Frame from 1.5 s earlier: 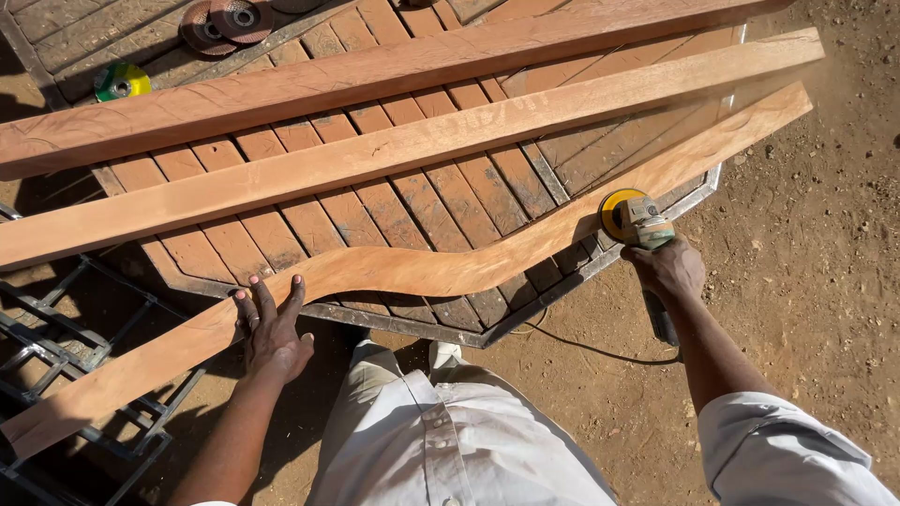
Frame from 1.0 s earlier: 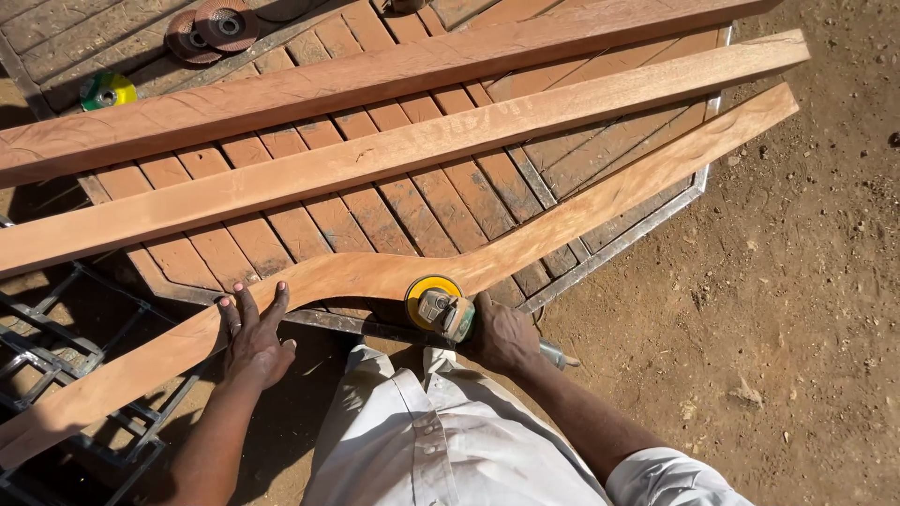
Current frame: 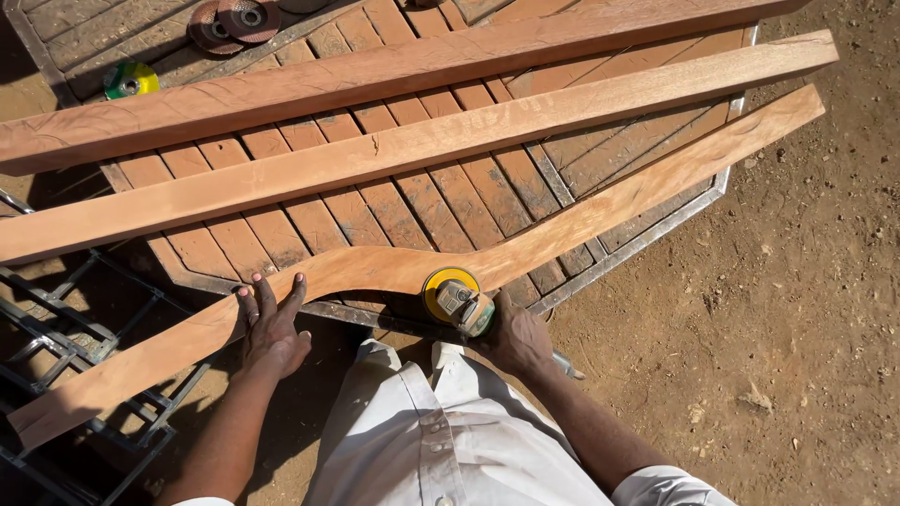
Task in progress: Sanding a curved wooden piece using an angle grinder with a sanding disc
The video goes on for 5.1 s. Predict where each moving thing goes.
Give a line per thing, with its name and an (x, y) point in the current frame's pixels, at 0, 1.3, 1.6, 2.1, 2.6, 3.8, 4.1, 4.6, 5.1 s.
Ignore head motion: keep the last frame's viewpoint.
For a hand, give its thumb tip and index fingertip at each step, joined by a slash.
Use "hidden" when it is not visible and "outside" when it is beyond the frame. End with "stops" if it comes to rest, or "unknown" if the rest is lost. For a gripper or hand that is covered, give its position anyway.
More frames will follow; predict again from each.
angle grinder with yellow sanding disc: (478, 316) (606, 278) (444, 315) (521, 298) (281, 329) (490, 258) (401, 274) (313, 322) (422, 271)
curved wooden piece: (419, 271) (409, 276) (416, 271) (393, 275) (370, 277) (518, 209) (521, 211) (509, 210) (514, 206)
left hand: (304, 334)/(299, 278) (289, 340)/(295, 283) (291, 335)/(299, 280) (203, 381)/(173, 331) (154, 394)/(110, 351) (196, 326)/(191, 325) (205, 326)/(197, 325) (189, 340)/(194, 324) (205, 340)/(186, 321)
right hand: (472, 344)/(496, 309) (585, 288)/(619, 277) (439, 344)/(466, 315) (502, 309)/(534, 309) (303, 335)/(306, 320) (463, 266)/(499, 262) (387, 301)/(419, 276) (307, 351)/(331, 322) (393, 270)/(449, 268)

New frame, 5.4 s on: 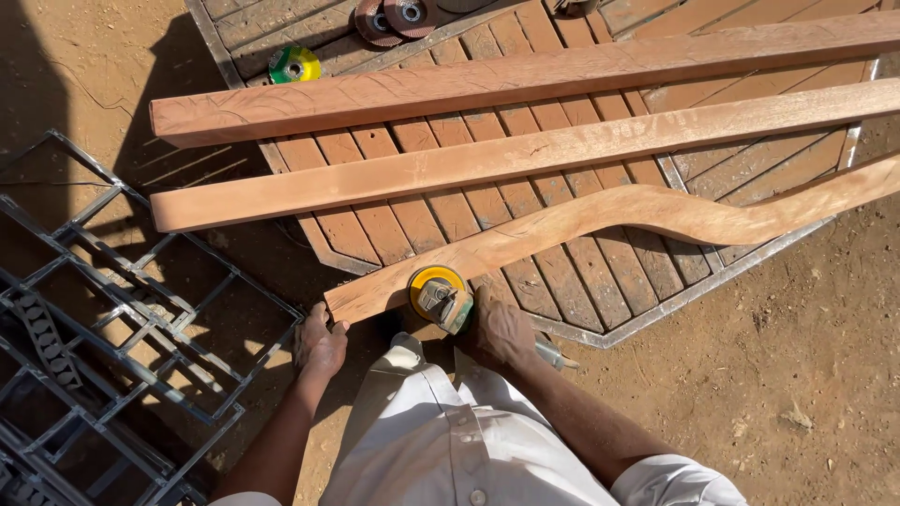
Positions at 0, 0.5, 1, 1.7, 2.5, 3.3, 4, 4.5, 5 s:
angle grinder with yellow sanding disc: (461, 312) (633, 271) (452, 311) (586, 243) (565, 277) (499, 304) (451, 293) (403, 304) (499, 286)
left hand: (342, 322)/(322, 303) (339, 326)/(318, 307) (339, 323)/(321, 306) (337, 326)/(316, 310) (316, 304)/(312, 318) (186, 350)/(213, 361) (214, 328)/(232, 339) (236, 311)/(245, 323) (222, 327)/(234, 340)
right hand: (486, 322)/(486, 292) (612, 280)/(652, 277) (473, 309)/(482, 304) (568, 261)/(601, 251) (534, 290)/(573, 286) (478, 311)/(513, 309) (433, 313)/(471, 301) (429, 311)/(434, 298) (474, 294)/(510, 299)

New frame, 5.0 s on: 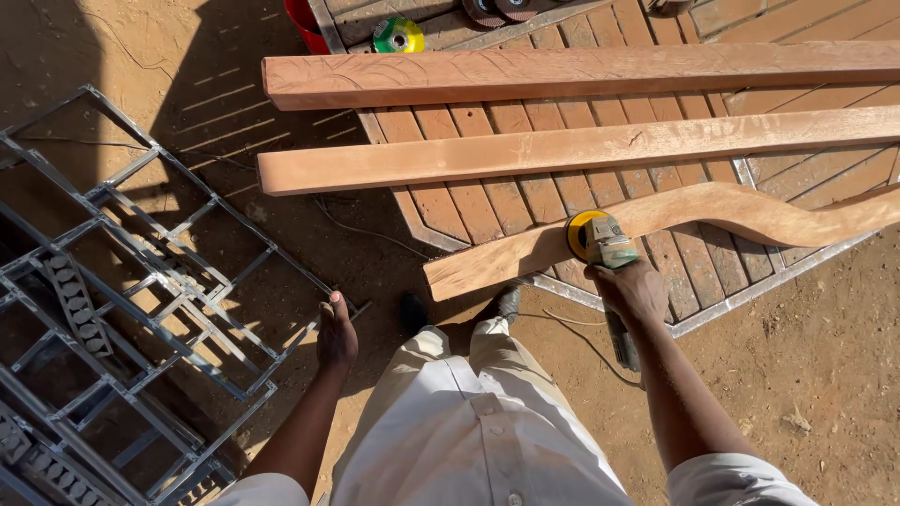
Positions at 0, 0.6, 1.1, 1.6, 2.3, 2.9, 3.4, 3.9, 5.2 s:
angle grinder with yellow sanding disc: (612, 264) (498, 303) (587, 288) (607, 261) (636, 249) (803, 256) (637, 238) (771, 231) (563, 281)
curved wooden piece: (762, 215) (762, 215) (762, 215) (762, 215) (766, 209) (757, 208) (763, 207) (782, 210) (772, 209)
left hand: (333, 288)/(324, 306) (357, 248)/(343, 260) (396, 259)/(386, 274) (440, 275)/(422, 246) (499, 300)/(468, 247) (491, 310)/(466, 248) (501, 307)/(473, 255) (546, 315)/(495, 266) (454, 321)/(440, 276)
right hand: (589, 270)/(617, 278) (508, 326)/(515, 304) (570, 311)/(603, 305) (595, 285)/(626, 277) (629, 264)/(655, 252) (786, 243)/(803, 270) (633, 260)/(658, 242) (745, 234)/(765, 249) (592, 294)/(590, 283)

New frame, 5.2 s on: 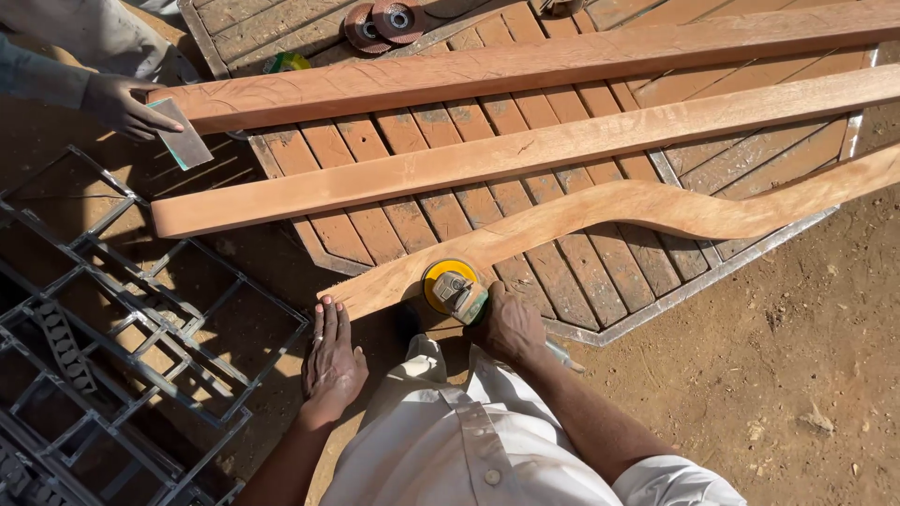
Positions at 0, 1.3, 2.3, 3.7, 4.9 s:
angle grinder with yellow sanding disc: (470, 302) (723, 253) (753, 246) (471, 288) (438, 294)
curved wooden piece: (681, 211) (681, 205) (694, 204) (647, 227) (627, 228)
left hand: (357, 351)/(340, 308) (358, 350)/(336, 304) (362, 348)/(333, 305) (317, 330)/(320, 308) (319, 346)/(310, 311)
right hand: (499, 314)/(499, 302) (702, 237)/(735, 269) (730, 231)/(763, 259) (498, 305)/(503, 299) (459, 312)/(465, 296)

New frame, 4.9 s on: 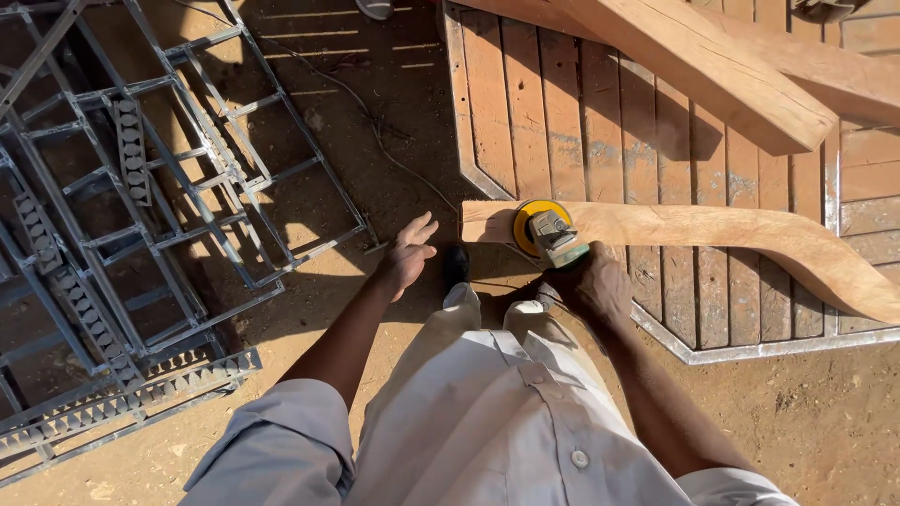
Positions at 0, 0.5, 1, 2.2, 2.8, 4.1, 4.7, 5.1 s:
angle grinder with yellow sanding disc: (564, 249) (647, 253) (589, 238) (794, 277) (773, 299) (752, 295) (586, 222) (793, 337)
curved wooden piece: (823, 263) (823, 263) (823, 263) (865, 264) (738, 219) (714, 224) (733, 233) (731, 240)
left hand: (435, 251)/(433, 214) (448, 264)/(449, 226) (392, 249)/(379, 223) (485, 203)/(440, 217) (346, 153)/(327, 161) (418, 244)/(402, 188) (465, 239)/(464, 178) (497, 245)/(497, 183)
right hand: (581, 274)/(590, 262) (622, 266)/(658, 258) (572, 261)/(610, 252) (751, 277)/(774, 287) (751, 278)/(769, 304) (733, 280)/(741, 307) (583, 239)/(606, 238) (773, 326)/(787, 351)

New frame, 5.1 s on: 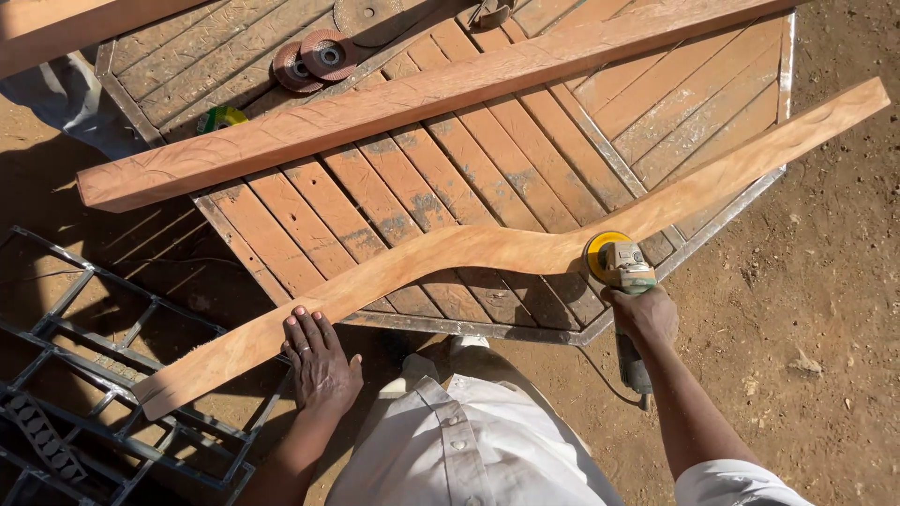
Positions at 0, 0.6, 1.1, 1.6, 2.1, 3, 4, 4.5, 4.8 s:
angle grinder with yellow sanding disc: (629, 290) (542, 283) (628, 284) (648, 270) (672, 254) (693, 223) (696, 236) (816, 185) (673, 250)
curved wooden piece: (517, 250) (510, 250) (517, 250) (526, 249) (515, 249) (504, 251) (523, 246) (509, 253) (463, 279)
left hand: (356, 357)/(315, 314) (408, 320)/(377, 270) (414, 317)/(386, 267) (462, 307)/(451, 255) (545, 276)/(523, 234) (544, 275)/(509, 242) (593, 278)/(572, 232) (586, 275)/(569, 237) (535, 301)/(515, 264)
right hand: (604, 292)/(637, 300) (538, 308)/(565, 290) (611, 302)/(645, 298) (635, 273)/(658, 268) (672, 283)/(692, 259) (713, 235)/(709, 222) (701, 262)/(716, 234) (798, 196)/(826, 192) (678, 273)/(694, 248)

